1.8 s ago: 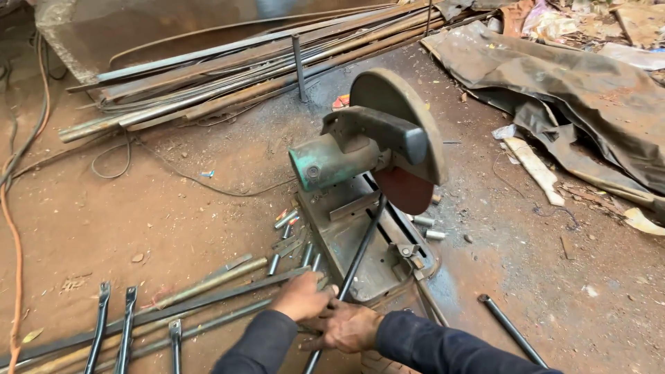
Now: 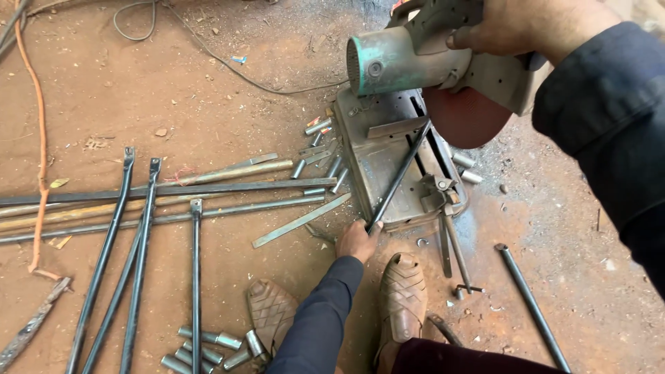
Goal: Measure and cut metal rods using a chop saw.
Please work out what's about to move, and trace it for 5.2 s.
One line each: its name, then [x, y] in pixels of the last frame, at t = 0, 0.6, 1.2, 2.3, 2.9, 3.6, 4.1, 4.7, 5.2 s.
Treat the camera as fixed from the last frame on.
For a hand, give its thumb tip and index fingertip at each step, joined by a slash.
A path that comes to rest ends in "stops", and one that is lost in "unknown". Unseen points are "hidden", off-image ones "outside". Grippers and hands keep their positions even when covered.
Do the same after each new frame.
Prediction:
black metal tube: [534, 311] [534, 311] [534, 311] [461, 235] [383, 199] [387, 195] [387, 191] [387, 184] [386, 193]
left hand: [381, 224]/[370, 232] [378, 222]/[368, 226] [352, 213]/[349, 219] [428, 271]/[415, 264] [380, 211]/[367, 219] [390, 201]/[376, 206] [383, 203]/[374, 202] [385, 204]/[370, 203] [379, 218]/[369, 214]
right hand: [460, 42]/outside outside [557, 328]/[565, 310] [478, 240]/[459, 224] [403, 188]/[388, 179] [406, 177]/[399, 160] [383, 181]/[395, 191] [377, 182]/[393, 194] [381, 184]/[397, 197]

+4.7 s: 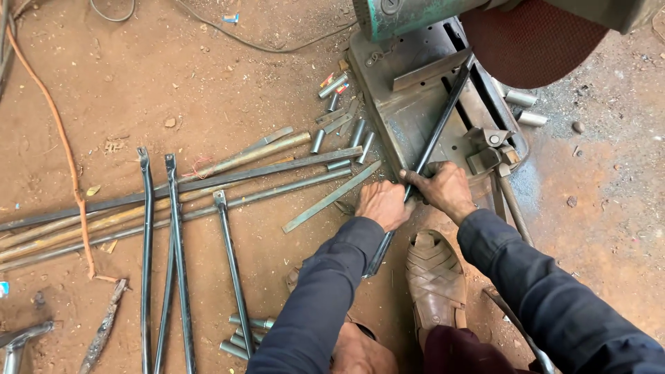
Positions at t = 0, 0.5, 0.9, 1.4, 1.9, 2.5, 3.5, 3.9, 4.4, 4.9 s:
chop saw with green motor and red disc: [483, 23] [483, 23] [483, 23] [483, 23] [483, 23] [483, 23] [483, 23] outside outside [477, 7]
black metal tube: [419, 169] [419, 180] [424, 174] [418, 181] [414, 167] [416, 170] [418, 184] [416, 183] [419, 171] [416, 177]
left hand: [416, 200]/[398, 199] [410, 216]/[399, 211] [411, 204]/[404, 203] [413, 205]/[401, 202] [411, 195]/[399, 188] [408, 198]/[399, 189] [422, 206]/[404, 204] [421, 203]/[406, 197] [416, 195]/[405, 193] [420, 197]/[404, 194]
right hand: [404, 174]/[425, 184] [408, 178]/[432, 188] [417, 170]/[438, 179] [413, 175]/[434, 178] [411, 178]/[442, 192] [408, 178]/[424, 185] [639, 43]/[621, 63] outside outside outside

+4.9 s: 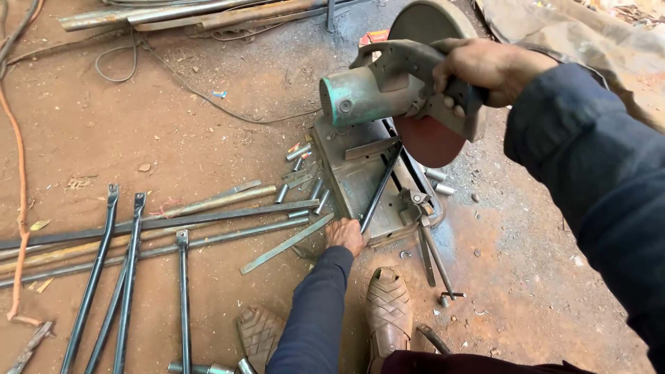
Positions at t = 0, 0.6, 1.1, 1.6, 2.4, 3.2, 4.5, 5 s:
black metal tube: [366, 221] [363, 223] [365, 223] [363, 222] [363, 220] [263, 238] [210, 227] [210, 227]
left hand: [369, 235]/[356, 233] [368, 235]/[355, 234] [369, 237]/[356, 234] [367, 235]/[356, 235] [363, 236]/[350, 239] [277, 242]/[270, 252] [319, 235]/[315, 228] [361, 226]/[346, 241]
right hand: [439, 85]/[426, 49] [439, 114]/[434, 72] [440, 112]/[430, 71] [429, 73]/[414, 42] [429, 74]/[418, 40] [427, 75]/[419, 42] [425, 76]/[418, 42] [424, 87]/[414, 52]

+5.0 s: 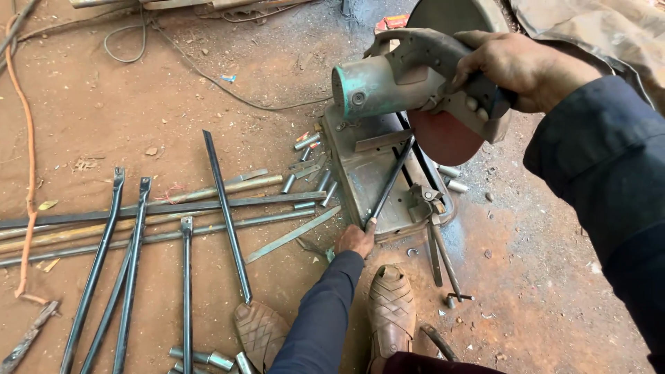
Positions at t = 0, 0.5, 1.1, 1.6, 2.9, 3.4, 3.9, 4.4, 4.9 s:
chop saw with green motor and red disc: [426, 93] [426, 91] [419, 100] [419, 107] [416, 88] [416, 92] [419, 101] [423, 104] [420, 99]
left hand: [374, 221]/[357, 235] [373, 216]/[363, 232] [377, 220]/[365, 237] [373, 216]/[374, 242] [372, 218]/[371, 242] [371, 217]/[371, 240] [372, 216]/[371, 240] [378, 221]/[374, 241] [377, 221]/[369, 247]
right hand: [455, 79]/[445, 41] [459, 84]/[450, 43] [468, 98]/[457, 63] [467, 99]/[474, 106] [453, 90]/[441, 55] [457, 94]/[445, 55] [464, 98]/[468, 98] [469, 100]/[475, 101] [462, 96]/[452, 60]

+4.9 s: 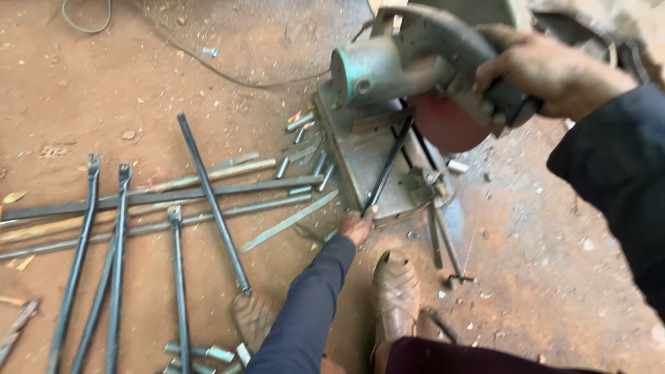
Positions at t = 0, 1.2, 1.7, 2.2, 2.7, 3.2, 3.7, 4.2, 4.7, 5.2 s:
right hand: [476, 76]/[465, 34] [463, 80]/[450, 32] [463, 81]/[451, 31] [466, 82]/[454, 33] [463, 83]/[450, 30] [465, 83]/[462, 63] [475, 80]/[464, 33] [470, 85]/[461, 36] [468, 90]/[458, 39] [467, 99]/[460, 48]

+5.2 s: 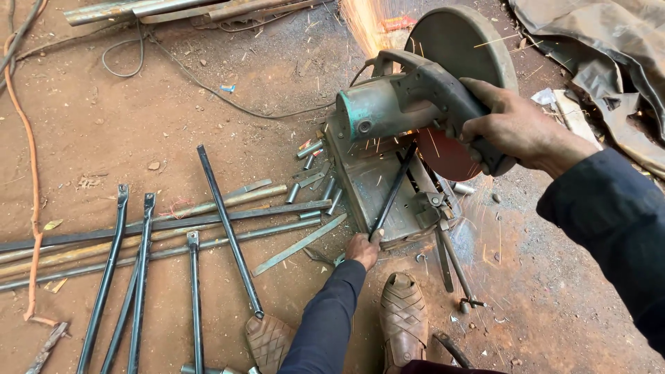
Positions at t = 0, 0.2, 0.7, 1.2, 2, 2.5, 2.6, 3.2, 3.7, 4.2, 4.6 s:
chop saw with green motor and red disc: [426, 112] [425, 113] [425, 120] [423, 119] [425, 121] [422, 123] [422, 110] [417, 62] [449, 62] [449, 62] [451, 54]
black metal tube: [380, 219] [380, 220] [381, 219] [379, 219] [380, 218] [377, 223] [377, 223] [369, 234] [384, 236] [586, 182] [550, 202]
left hand: [381, 229]/[375, 249] [380, 229]/[376, 249] [380, 228]/[375, 250] [378, 227]/[375, 248] [381, 225]/[376, 248] [378, 228]/[368, 242] [378, 229]/[367, 243] [369, 247]/[361, 255] [375, 247]/[357, 264] [502, 239]/[487, 238] outside
right hand: [465, 133]/[457, 84] [465, 137]/[461, 85] [463, 149]/[460, 92] [463, 152]/[464, 93] [465, 156]/[462, 99] [460, 161]/[459, 111] [462, 114]/[454, 89] outside [493, 260]/[481, 256] [652, 152]/[604, 147] [543, 166]/[510, 182]

